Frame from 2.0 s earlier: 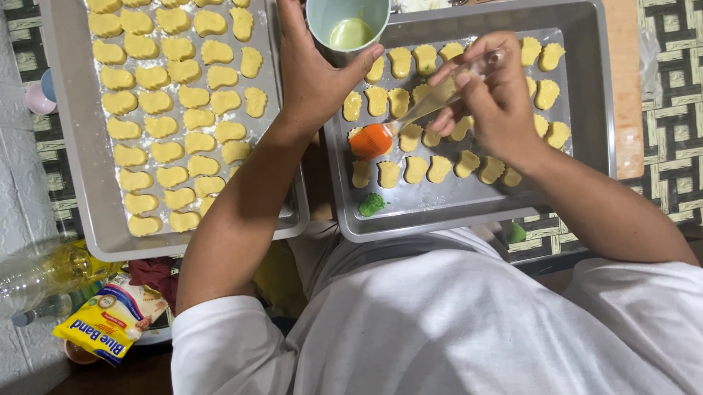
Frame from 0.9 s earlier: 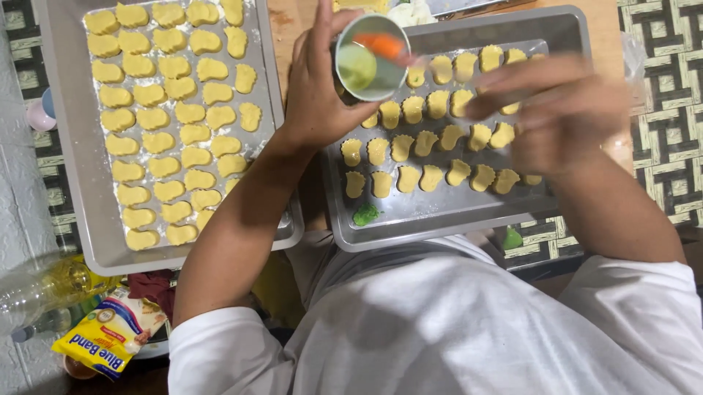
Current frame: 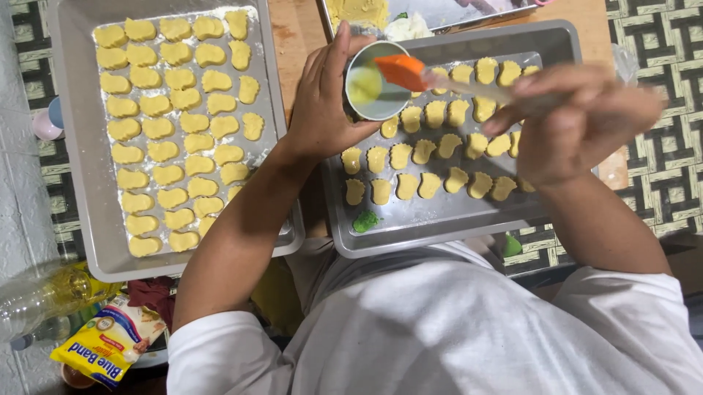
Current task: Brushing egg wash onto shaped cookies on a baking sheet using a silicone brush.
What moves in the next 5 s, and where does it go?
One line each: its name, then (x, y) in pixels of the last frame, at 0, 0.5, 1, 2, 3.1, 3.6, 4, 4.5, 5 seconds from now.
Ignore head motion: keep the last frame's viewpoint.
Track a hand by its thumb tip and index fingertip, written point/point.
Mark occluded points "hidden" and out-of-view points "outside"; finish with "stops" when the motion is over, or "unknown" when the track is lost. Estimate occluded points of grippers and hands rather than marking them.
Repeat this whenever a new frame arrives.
light blue-green cup: (379, 81) (357, 56) (358, 57) (358, 57) (384, 97) (382, 95) (381, 91) (380, 88) (373, 79)
orange silicone brush with clear handle: (483, 92) (457, 126) (448, 132) (469, 124) (398, 131) (404, 133) (436, 134) (461, 139) (468, 152)
left hand: (396, 111)/(344, 27) (374, 86)/(305, 12) (377, 87)/(307, 13) (379, 88)/(304, 14) (386, 120)/(361, 51) (392, 112)/(361, 53) (398, 113)/(354, 43) (395, 114)/(351, 38) (387, 107)/(333, 26)
right hand: (561, 109)/(575, 96) (498, 106)/(506, 100) (485, 111)/(494, 100) (509, 104)/(518, 98) (394, 181)/(397, 155) (421, 176)/(407, 156) (471, 180)/(457, 164) (503, 169)/(512, 183) (513, 193)/(527, 204)

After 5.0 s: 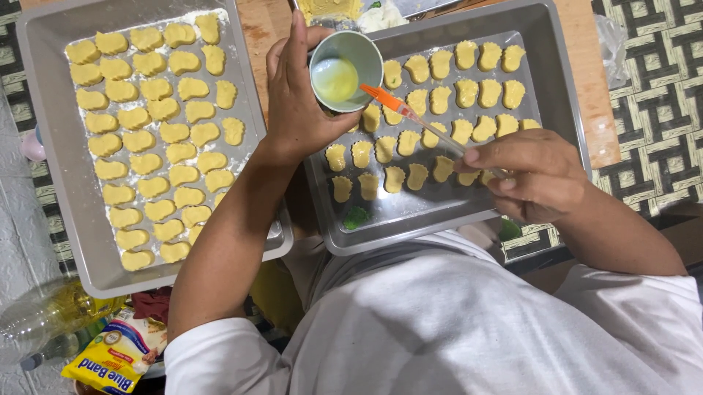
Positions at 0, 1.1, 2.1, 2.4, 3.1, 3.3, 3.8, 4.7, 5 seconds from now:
light blue-green cup: (346, 72) (325, 56) (325, 55) (325, 56) (326, 56) (325, 57) (325, 56) (325, 56) (334, 63)
orange silicone brush with clear handle: (445, 139) (461, 116) (499, 112) (500, 107) (480, 129) (484, 135) (490, 118) (488, 126) (490, 128)
left hand: (365, 99)/(297, 21) (354, 81)/(263, 11) (354, 81)/(263, 14) (354, 82)/(263, 12) (353, 82)/(264, 12) (353, 82)/(264, 12) (353, 81)/(264, 12) (352, 82)/(264, 12) (359, 89)/(277, 16)
right hand: (493, 177)/(507, 187) (503, 92)/(510, 87) (552, 92)/(564, 91) (550, 87)/(563, 85) (522, 133)/(533, 124) (523, 135)/(529, 128) (551, 101)/(550, 102) (532, 127)/(535, 124) (534, 130)/(536, 128)

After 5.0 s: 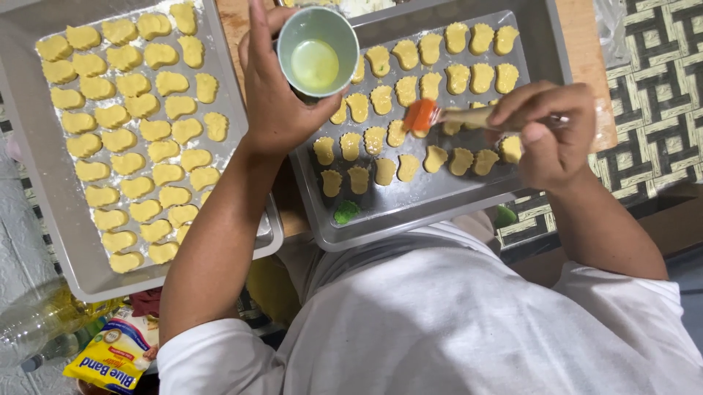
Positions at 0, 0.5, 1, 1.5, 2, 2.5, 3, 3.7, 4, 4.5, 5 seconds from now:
light blue-green cup: (317, 53) (351, 89) (351, 89) (348, 83) (346, 82) (342, 79) (335, 75) stops
orange silicone brush with clear handle: (483, 117) (382, 117) (389, 121) (444, 101) (458, 86) (440, 118) (451, 119) (467, 109) (510, 100) (522, 95) (531, 86)
left hand: (347, 79)/(253, 4) (377, 112)/(319, 51) (376, 112)/(317, 50) (368, 106)/(313, 39) (358, 105)/(309, 36) (358, 109)/(303, 27) (353, 103)/(293, 19) (352, 104)/(292, 20) stops
right hand: (529, 119)/(531, 116) (397, 182)/(396, 162) (410, 179)/(419, 170) (525, 151)/(511, 127) (555, 107)/(535, 85) (499, 151)/(499, 142) (502, 177)/(509, 170) (515, 174)/(523, 167) (576, 159)/(593, 153) (612, 57)/(596, 70) (616, 51)/(604, 63)

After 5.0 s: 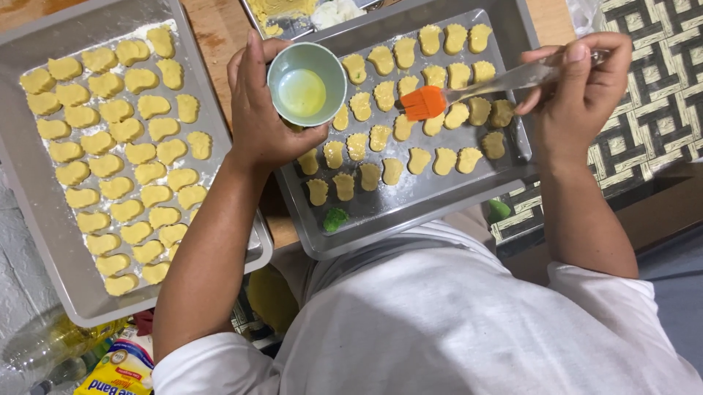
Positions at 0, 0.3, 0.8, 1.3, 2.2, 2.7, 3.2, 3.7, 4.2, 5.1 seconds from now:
orange silicone brush with clear handle: (503, 81) (486, 91) (493, 86) (481, 102) (511, 92) (533, 93) (530, 98) (528, 96) (534, 94) (552, 95)
right hand: (581, 41)/(572, 53) (553, 41)/(546, 54) (560, 39)/(563, 41) (503, 87)/(506, 76) (548, 69)/(558, 71) (586, 69)/(589, 69) (582, 74)/(580, 75) (581, 76)/(581, 76) (589, 79)/(590, 75) (617, 77)/(612, 71)

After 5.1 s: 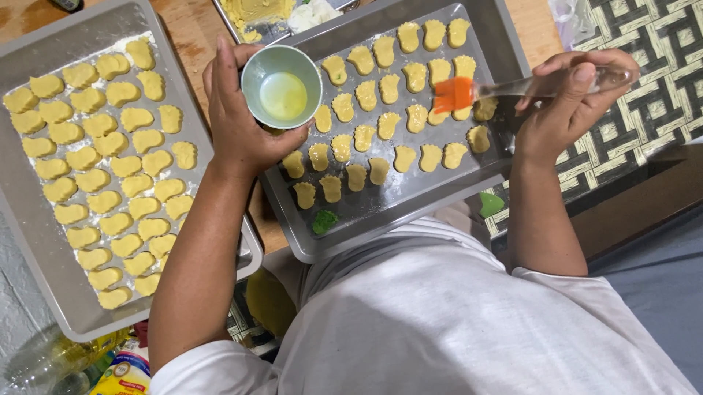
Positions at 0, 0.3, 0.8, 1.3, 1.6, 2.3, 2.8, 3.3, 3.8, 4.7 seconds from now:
orange silicone brush with clear handle: (532, 87) (529, 88) (528, 89) (538, 86) (540, 85) (538, 90) (550, 88) (572, 76) (576, 80) (604, 147)
right hand: (594, 65)/(589, 59) (592, 66)/(587, 61) (593, 66)/(585, 60) (601, 68)/(597, 61) (604, 68)/(601, 61) (599, 72)/(596, 64) (613, 77)/(613, 67) (648, 52)/(640, 45) (653, 67)/(654, 54) (702, 144)/(699, 144)

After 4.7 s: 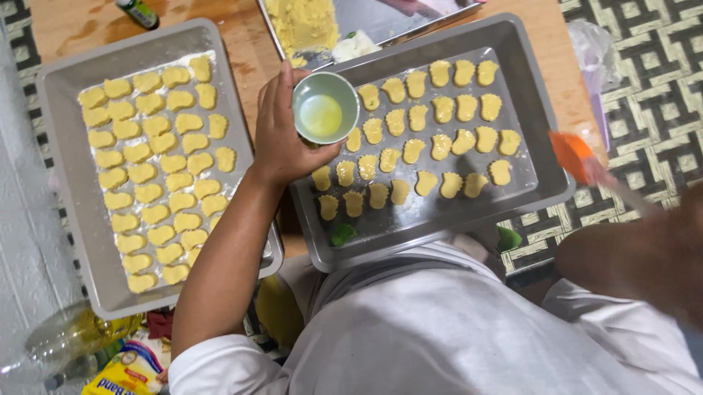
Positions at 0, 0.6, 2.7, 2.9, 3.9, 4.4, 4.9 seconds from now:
light blue-green cup: (325, 109) (324, 108) (326, 111) (329, 113) (313, 99) (300, 92) (301, 95)
orange silicone brush with clear handle: (626, 195) (602, 205) (479, 128) (371, 117) (419, 110) (366, 156) (366, 166)
left hand: (343, 136)/(286, 67) (342, 133)/(286, 69) (354, 138)/(296, 79) (353, 134)/(308, 81) (343, 131)/(264, 62) (331, 110)/(263, 71) (330, 111)/(265, 74)
right hand: outside (696, 190)/(693, 191) (549, 133)/(527, 146) (404, 144)/(400, 151) (544, 128)/(489, 117) (387, 122)/(388, 123) (389, 121)/(386, 124)

